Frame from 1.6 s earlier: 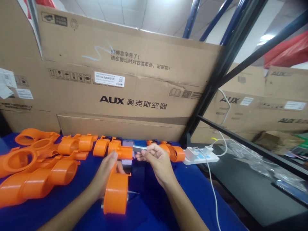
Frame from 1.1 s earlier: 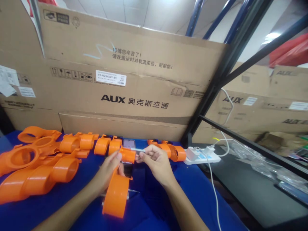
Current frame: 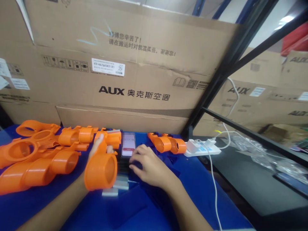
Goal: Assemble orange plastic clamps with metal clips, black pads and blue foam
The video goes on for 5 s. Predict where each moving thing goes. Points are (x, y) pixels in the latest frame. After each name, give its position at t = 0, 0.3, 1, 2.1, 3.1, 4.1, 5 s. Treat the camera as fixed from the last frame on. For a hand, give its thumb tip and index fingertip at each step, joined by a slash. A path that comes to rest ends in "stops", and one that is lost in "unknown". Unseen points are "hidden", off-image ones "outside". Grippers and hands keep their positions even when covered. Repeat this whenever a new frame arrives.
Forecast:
orange plastic clamp: hidden hidden (122, 173) (121, 188) (124, 188) (125, 183) (125, 182)
black pad: hidden hidden (140, 140) (126, 152) (126, 152) (123, 149) (122, 148)
dark blue foam piece: hidden hidden hidden hidden (143, 139) (136, 147) (131, 150)
right hand: (132, 164)/(130, 164) (128, 174)/(129, 169) (144, 145)/(144, 140) (151, 136)/(147, 133) (143, 141)/(142, 135) (136, 149)/(136, 140) (137, 156)/(133, 151)

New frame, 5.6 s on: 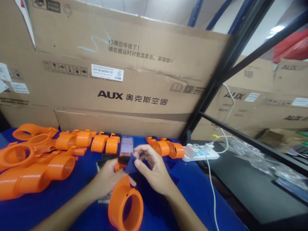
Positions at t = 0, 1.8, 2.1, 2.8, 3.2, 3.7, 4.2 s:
orange plastic clamp: (125, 198) hidden (118, 197) (124, 190) (129, 181) (129, 166) (115, 161)
dark blue foam piece: (131, 166) hidden (123, 161) (122, 159) (122, 156) (120, 158) hidden
dark blue foam piece: hidden hidden hidden (134, 155) (135, 158) (137, 158) (130, 165)
right hand: (137, 160)/(135, 151) (146, 155)/(149, 162) (140, 152)/(147, 159) (134, 163)/(136, 150) (130, 164)/(132, 151) (129, 164)/(133, 146) (124, 173)/(128, 152)

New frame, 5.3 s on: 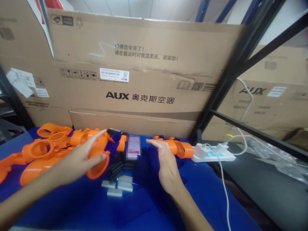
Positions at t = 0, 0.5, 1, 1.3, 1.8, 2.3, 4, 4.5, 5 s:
orange plastic clamp: (99, 156) (81, 175) stops
orange plastic clamp: (95, 137) (95, 137) (95, 137) (95, 137) (95, 137) hidden (127, 166) (123, 164) (119, 163)
black pad: (114, 132) (97, 154) stops
left hand: (103, 155)/(104, 132) (98, 157)/(91, 154) (142, 178)/(148, 166) (145, 185)/(154, 179) (144, 187)/(155, 183) (108, 146)/(109, 137) (133, 148)/(133, 147) unknown
right hand: (161, 148)/(147, 141) (152, 148)/(145, 147) (157, 156)/(158, 150) (161, 156)/(160, 152) (166, 147)/(167, 145) (164, 145)/(165, 146) (154, 146)/(150, 141) (130, 178)/(130, 179) (148, 149)/(147, 152)

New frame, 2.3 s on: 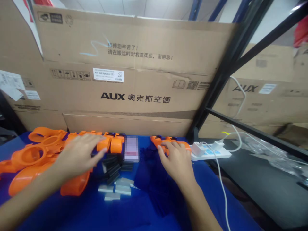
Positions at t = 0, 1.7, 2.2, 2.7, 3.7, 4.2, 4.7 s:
orange plastic clamp: hidden (123, 169) (119, 167) (115, 166) (119, 179) (120, 178) (122, 184)
silver metal clip: hidden hidden hidden (140, 153) (145, 145) (145, 148) (144, 151)
left hand: (104, 149)/(104, 139) (130, 150)/(130, 148) unknown
right hand: (161, 145)/(162, 146) (151, 147)/(147, 141) (128, 181)/(128, 182) (145, 150)/(143, 153) (147, 146)/(150, 149) (147, 150)/(148, 155) (148, 154)/(148, 160)

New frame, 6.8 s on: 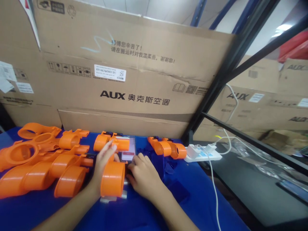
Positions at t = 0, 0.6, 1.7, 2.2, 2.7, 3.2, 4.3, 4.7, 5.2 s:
orange plastic clamp: (114, 172) (130, 186) (124, 182) (125, 184) (126, 186) (126, 185) (127, 198) (123, 184) (123, 185)
black pad: hidden (137, 152) (126, 149) (126, 150) (127, 151) (126, 150) (129, 155) hidden hidden
dark blue foam piece: hidden hidden hidden hidden (135, 160) (138, 163) (132, 160) (124, 150) (125, 150)
left hand: (116, 146)/(117, 148) (132, 158)/(128, 147) (131, 155)/(128, 147) (130, 154)/(127, 149) (131, 155)/(127, 150) (130, 156)/(127, 149) (137, 163)/(137, 153) (128, 152)/(127, 148) (128, 152)/(127, 149)
right hand: (129, 173)/(130, 171) (143, 155)/(141, 149) (142, 157)/(139, 152) (146, 152)/(142, 150) (140, 157)/(141, 159) (138, 161)/(134, 156) (135, 156)/(138, 154) (141, 162)/(141, 155) (140, 172)/(139, 158)

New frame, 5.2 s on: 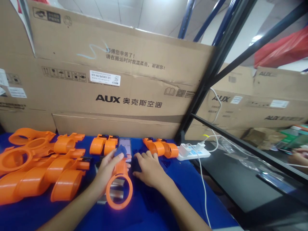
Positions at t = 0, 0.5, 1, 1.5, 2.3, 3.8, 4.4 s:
orange plastic clamp: (119, 184) (120, 184) (117, 184) (130, 168) (120, 154) (118, 146) (79, 139)
dark blue foam piece: (121, 151) (118, 151) (111, 149) (118, 154) hidden hidden hidden
dark blue foam piece: hidden hidden (129, 148) (134, 155) (133, 158) (137, 133) hidden
left hand: (124, 153)/(123, 150) (121, 153)/(124, 149) (114, 149)/(125, 148) (120, 156)/(116, 144) (123, 161)/(117, 143) (118, 154)/(113, 136) (85, 131)/(78, 131)
right hand: (135, 172)/(135, 158) (139, 151)/(139, 150) (132, 151)/(128, 141) (130, 159)/(128, 147) (131, 166)/(133, 146) (170, 145)/(154, 141) (167, 144)/(153, 145)

